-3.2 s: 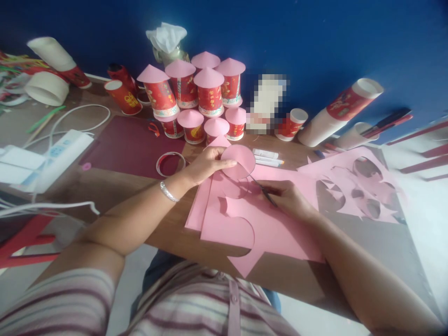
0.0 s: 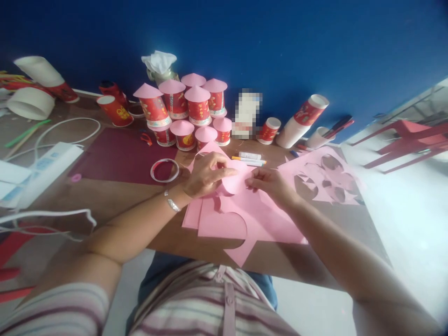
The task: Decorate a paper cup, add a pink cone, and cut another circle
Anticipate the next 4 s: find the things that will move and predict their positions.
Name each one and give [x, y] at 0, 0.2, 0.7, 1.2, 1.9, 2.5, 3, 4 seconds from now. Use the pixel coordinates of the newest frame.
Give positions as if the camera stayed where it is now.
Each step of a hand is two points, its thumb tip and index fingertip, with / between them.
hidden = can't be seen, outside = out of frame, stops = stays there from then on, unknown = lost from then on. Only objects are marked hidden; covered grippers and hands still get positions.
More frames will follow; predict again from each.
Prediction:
pink paper circle: [236, 176] [231, 174] [231, 177] [233, 166] [236, 175] [232, 181] [237, 173] [235, 175]
left hand: [224, 169]/[238, 174] [225, 157]/[231, 152] [232, 172]/[220, 175] [232, 158]/[225, 166] [235, 175]/[230, 177] [239, 173]/[227, 181] [241, 175]/[238, 177] [239, 181]/[239, 177]
right hand: [244, 181]/[248, 184] [238, 179]/[245, 182] [242, 175]/[243, 178] [245, 172]/[247, 172] [241, 173]/[246, 179] [237, 179]/[239, 169] [244, 172]/[245, 166] [241, 178]/[245, 182]

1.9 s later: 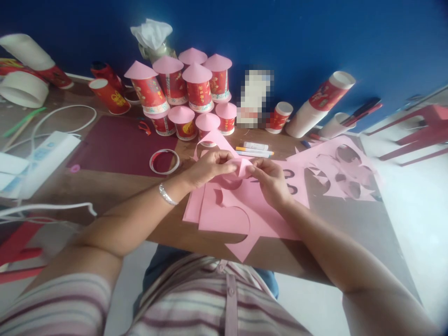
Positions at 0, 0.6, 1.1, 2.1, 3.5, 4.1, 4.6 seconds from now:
pink paper circle: [239, 167] [235, 174] [241, 165] [239, 167] [239, 160] [237, 152] [225, 140]
left hand: [239, 168]/[233, 170] [243, 166]/[229, 174] [246, 167]/[242, 170] [243, 174]/[243, 170] [236, 160]/[236, 160] [236, 155]/[234, 150] [225, 141]/[223, 141]
right hand: [246, 166]/[251, 172] [241, 172]/[244, 161] [249, 164]/[250, 157] [245, 171]/[250, 175] [253, 160]/[251, 166] [233, 205]/[228, 192] [239, 198]/[229, 197]

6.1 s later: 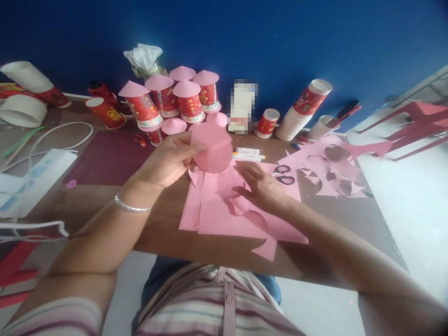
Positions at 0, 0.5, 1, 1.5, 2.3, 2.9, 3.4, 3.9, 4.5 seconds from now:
pink paper circle: [211, 147] [229, 170] [231, 171] [228, 172] [229, 178] stops
pink paper offcut strip: [242, 204] [243, 214] stops
white glue stick: [248, 151] [248, 151] [248, 151] [248, 151] [243, 160] [236, 162] [238, 158] [235, 160] [235, 162]
left hand: [207, 146]/[208, 146] [229, 170]/[226, 163] [229, 174]/[225, 164] [221, 179]/[224, 167] [239, 161]/[239, 154] [237, 163]/[235, 160] [240, 165]/[234, 158] [239, 164]/[229, 163] [240, 167]/[229, 164]
right hand: [233, 188]/[230, 170] [234, 220]/[226, 215] [230, 219]/[223, 211] [254, 151]/[247, 143] [240, 166]/[237, 168] [239, 169]/[236, 164] [241, 166]/[238, 163] [247, 159]/[246, 174] [249, 157]/[251, 178]

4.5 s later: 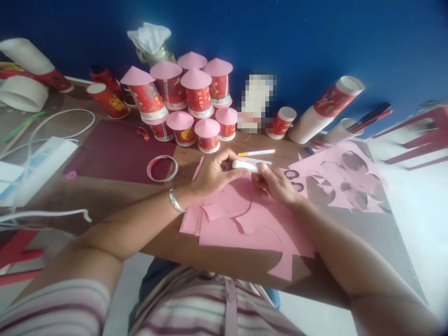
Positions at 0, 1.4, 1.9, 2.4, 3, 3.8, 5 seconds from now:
white glue stick: [246, 166] [246, 167] [276, 149] [275, 150] [261, 162] [244, 174] [249, 167]
left hand: [250, 172]/[238, 167] [250, 173]/[238, 169] [232, 161]/[242, 155] [247, 162]/[257, 160] [224, 191]/[232, 191] [227, 192]/[228, 193] [227, 190]/[230, 191]
right hand: [262, 162]/[261, 184] [258, 162]/[260, 185] [280, 147]/[278, 149] [294, 138]/[285, 154] [255, 164]/[255, 162] [234, 176]/[235, 174] [242, 169]/[244, 169]

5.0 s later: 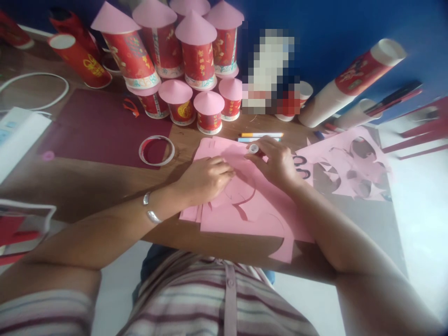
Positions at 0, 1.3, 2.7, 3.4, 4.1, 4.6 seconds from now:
pink paper circle: [238, 169] [236, 168] [240, 170] [259, 172] stops
white glue stick: [256, 151] [261, 147] [293, 132] [269, 145] [261, 145] [263, 143]
left hand: [230, 177]/[232, 177] [230, 177]/[231, 177] [230, 177]/[229, 179] [269, 148]/[265, 144] [260, 148]/[255, 146] [260, 149]/[254, 144]
right hand: [247, 153]/[248, 154] [250, 150]/[252, 152] [302, 121]/[296, 132] [290, 135]/[272, 138] [280, 139]/[269, 142] [276, 144]/[274, 137]

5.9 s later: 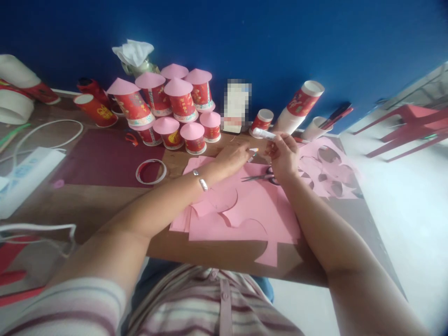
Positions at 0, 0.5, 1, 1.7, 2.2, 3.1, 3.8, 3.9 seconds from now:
white glue stick: [266, 134] [258, 140] [248, 147] [244, 149] [247, 158] stops
left hand: [249, 155]/[252, 154] [238, 150]/[234, 146] [235, 152]/[233, 149] [233, 152]/[233, 150] [218, 179]/[218, 165] [211, 174]/[216, 165] [216, 181]/[216, 165] [216, 184]/[216, 168]
right hand: [276, 134]/[275, 137] [269, 137]/[268, 142] [261, 142]/[260, 145] [251, 149]/[250, 150] [252, 159]/[250, 155] [236, 182]/[241, 176] [232, 188]/[239, 177] [233, 189]/[237, 176]

